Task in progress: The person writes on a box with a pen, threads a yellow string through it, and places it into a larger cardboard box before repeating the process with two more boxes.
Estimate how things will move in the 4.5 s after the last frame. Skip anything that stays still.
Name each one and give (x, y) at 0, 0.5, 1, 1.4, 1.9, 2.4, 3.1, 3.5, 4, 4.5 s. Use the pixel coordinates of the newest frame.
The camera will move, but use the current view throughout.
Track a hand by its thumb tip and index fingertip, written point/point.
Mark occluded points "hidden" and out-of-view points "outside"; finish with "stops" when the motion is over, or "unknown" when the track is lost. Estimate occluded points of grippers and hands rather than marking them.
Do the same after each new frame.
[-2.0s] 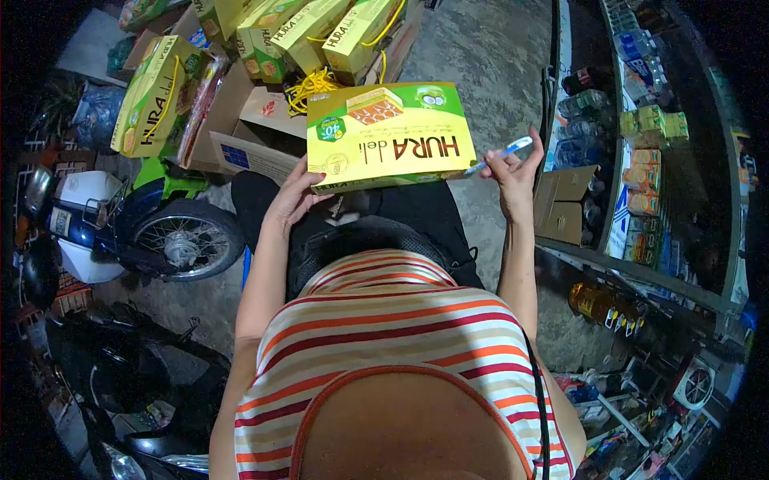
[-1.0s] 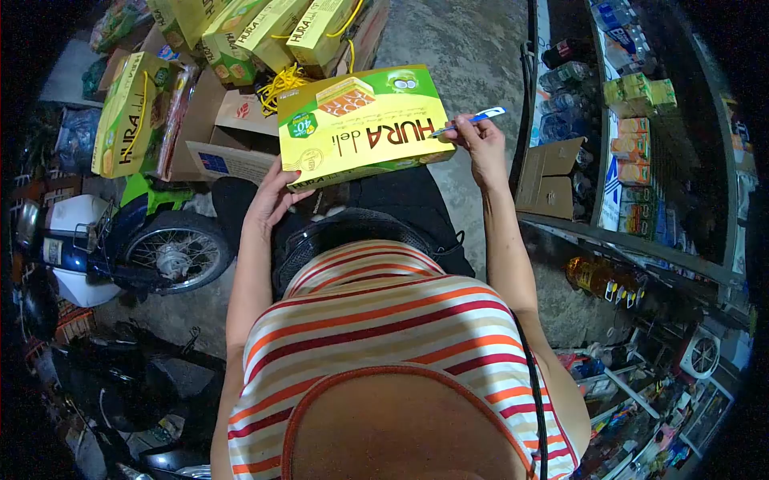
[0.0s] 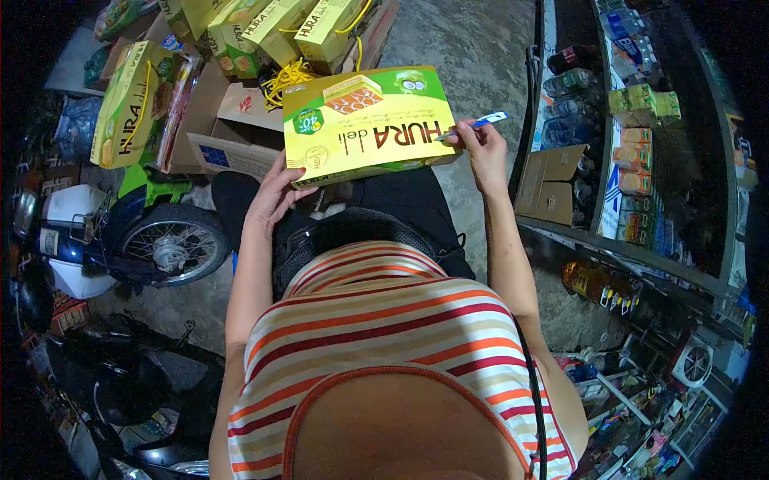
yellow and green Hura deli cake box: (368, 125) (359, 123) (356, 125) (359, 123) (365, 121) (369, 120) (336, 111) (352, 127) (352, 122) (346, 131)
blue and white pen: (472, 126) (449, 122) (447, 110) (358, 130) (343, 137) (362, 121) (541, 92) (460, 66) (443, 69) (425, 55)
left hand: (300, 167)/(300, 148) (301, 167)/(295, 144) (302, 169)/(296, 143) (304, 167)/(295, 143) (306, 173)/(299, 145) (318, 195)/(293, 131) (243, 105)/(238, 101) (270, 106)/(279, 99) (265, 110)/(269, 101) (270, 108)/(278, 104)
right hand: (462, 125)/(459, 123) (439, 130)/(447, 130) (429, 111)/(427, 113) (340, 143)/(338, 141) (332, 154)/(336, 150) (341, 134)/(350, 132) (531, 80)/(526, 74) (441, 61)/(439, 57) (421, 63)/(419, 65) (406, 56)/(408, 58)

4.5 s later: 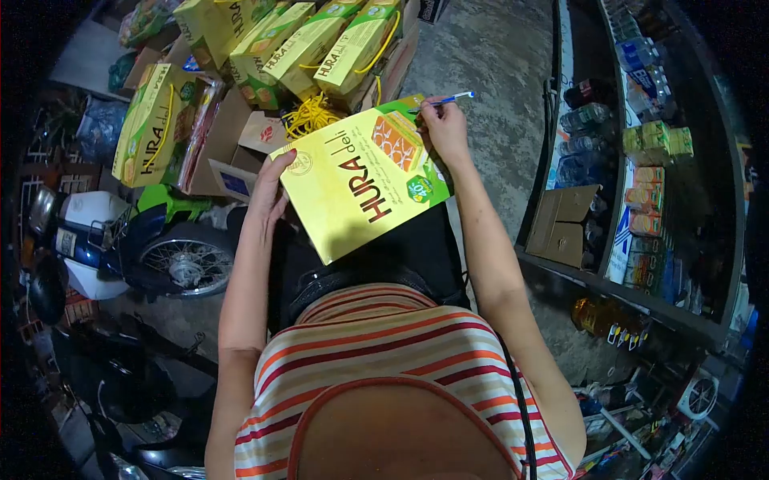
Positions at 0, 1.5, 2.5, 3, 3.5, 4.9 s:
yellow and green Hura deli cake box: (363, 178) (407, 183) (410, 178) (412, 173) (404, 157) (403, 178)
blue and white pen: (442, 102) (424, 112) (410, 176) (417, 168) (416, 163) (425, 176)
left hand: (290, 151)/(298, 145) (352, 188)/(346, 174) (343, 192)/(355, 183) (343, 182)/(357, 178) (310, 110)/(305, 114) (363, 169)/(357, 165)
right hand: (423, 102)/(425, 104) (400, 116)/(399, 117) (385, 183)/(389, 183) (400, 166)/(403, 178) (403, 158)/(399, 165) (392, 160)/(389, 149)

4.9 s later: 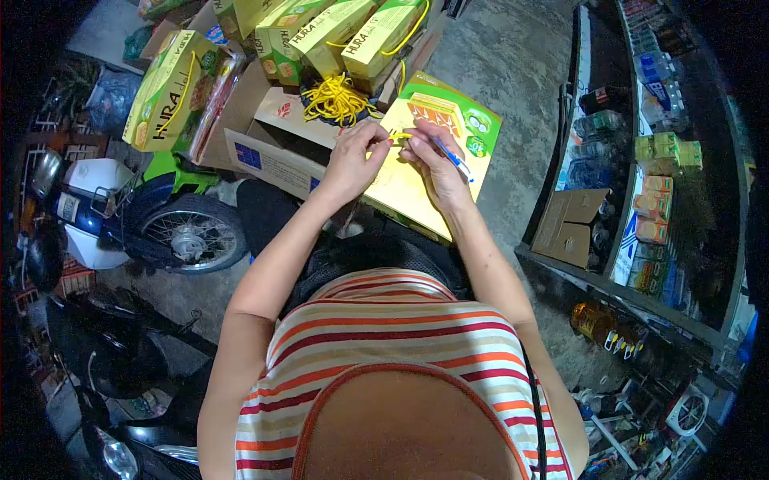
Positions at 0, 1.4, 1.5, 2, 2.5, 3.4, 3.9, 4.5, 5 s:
yellow and green Hura deli cake box: (427, 156) (424, 154) (425, 155) (442, 161) (442, 171) (456, 184) stops
blue and white pen: (449, 156) (469, 156) (511, 153) (478, 126) (480, 131) (499, 153) (507, 152) (501, 153) (475, 153)
yellow string: (395, 137) (406, 142) (429, 126) (404, 151) (410, 165) (431, 186) (428, 179) (430, 178) (425, 190)
left hand: (388, 143)/(382, 140) (415, 102)/(418, 113) (414, 102)/(416, 109) (417, 123)/(392, 76) (429, 141)/(396, 71) (443, 160)/(407, 83) (444, 164)/(406, 85) (432, 159)/(399, 43) (431, 164)/(400, 48)
right hand: (418, 137)/(415, 127) (443, 130)/(439, 130) (484, 119)/(479, 118) (462, 101)/(469, 89) (476, 117)/(478, 99) (486, 125)/(498, 112) (476, 112)/(488, 103) (471, 117)/(484, 107) (464, 136)/(470, 115)

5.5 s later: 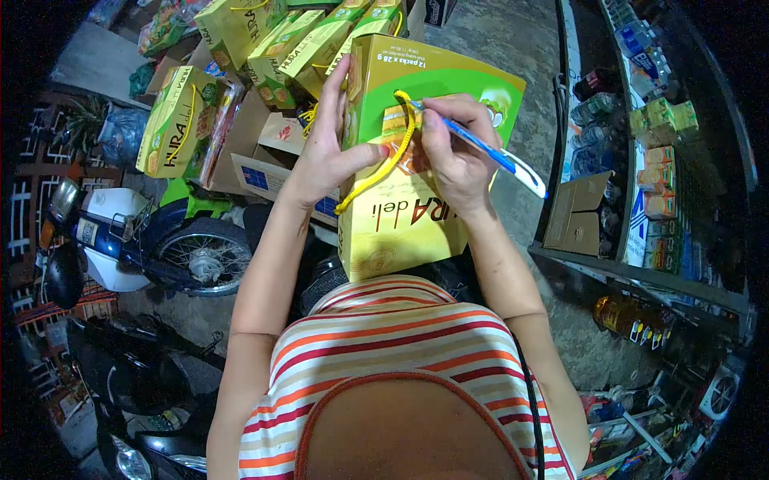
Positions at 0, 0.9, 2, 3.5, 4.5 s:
yellow and green Hura deli cake box: (421, 156) (420, 159) (420, 158) (421, 159) (401, 159)
blue and white pen: (478, 145) (474, 139) (461, 156) (459, 158) (418, 169)
yellow string: (393, 161) (395, 167) (391, 169) (390, 171) (355, 142)
left hand: (387, 150)/(351, 60) (387, 154)/(350, 57) (387, 157)/(349, 63) (387, 159)/(347, 65) (368, 113)/(363, 92)
right hand: (418, 116)/(426, 101) (412, 111)/(417, 102) (410, 120)/(418, 106) (407, 123)/(415, 109) (403, 158)/(400, 140)

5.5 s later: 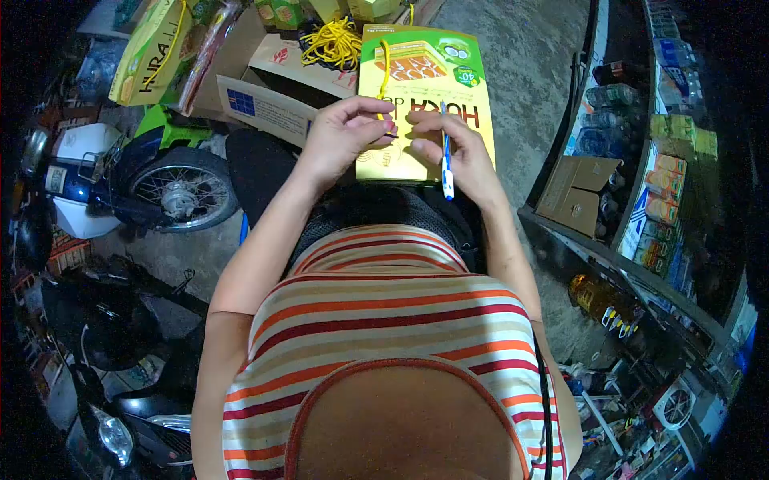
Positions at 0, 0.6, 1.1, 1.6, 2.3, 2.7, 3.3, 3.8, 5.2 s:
yellow and green Hura deli cake box: (423, 104) (430, 104) (428, 103) (432, 105) (439, 104) (453, 96) stops
blue and white pen: (446, 152) (444, 158) (446, 153) (439, 154) (435, 156) (466, 139) (464, 138) (479, 149) (471, 137)
yellow string: (384, 86) (401, 88) (401, 84) (401, 87) (402, 88) (428, 74) (429, 78) (429, 79) (420, 81)
left hand: (385, 124)/(390, 109) (410, 140)/(408, 135) (374, 134)/(375, 129) (371, 139)/(374, 133) (386, 150)/(387, 143) (424, 133)/(423, 127) (417, 122)/(420, 116) (419, 126)/(425, 118) (413, 129)/(413, 123)
right hand: (417, 145)/(419, 130) (413, 148)/(421, 138) (423, 145)/(428, 129) (422, 147)/(426, 132) (422, 148)/(428, 133) (453, 128)/(457, 115) (452, 125)/(455, 115) (459, 119)/(458, 103) (449, 138)/(448, 129)

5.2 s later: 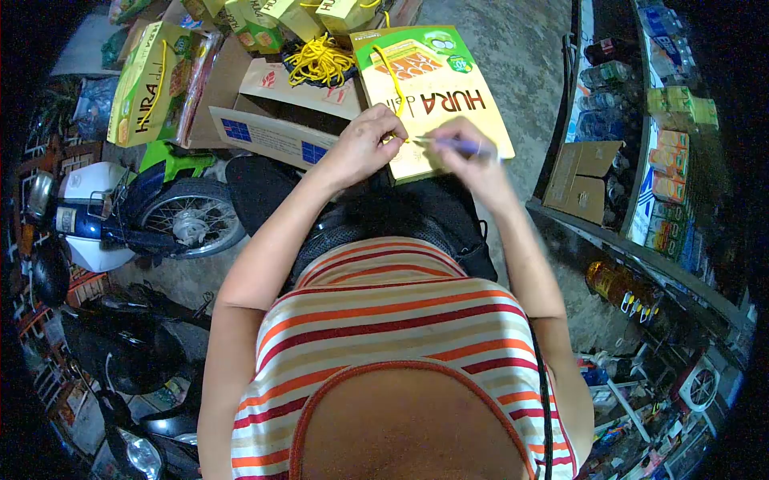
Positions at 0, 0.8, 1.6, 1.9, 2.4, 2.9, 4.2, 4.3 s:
blue and white pen: (457, 144) (408, 97) (413, 98) (424, 98) (429, 98) (427, 101) stops
right hand: (434, 148)/(432, 139) (402, 109)/(411, 113) (403, 113)/(411, 116) (413, 111)/(415, 114) (416, 109)/(420, 110) (415, 110)/(416, 111) (409, 115)/(411, 116) (409, 115)/(411, 115)

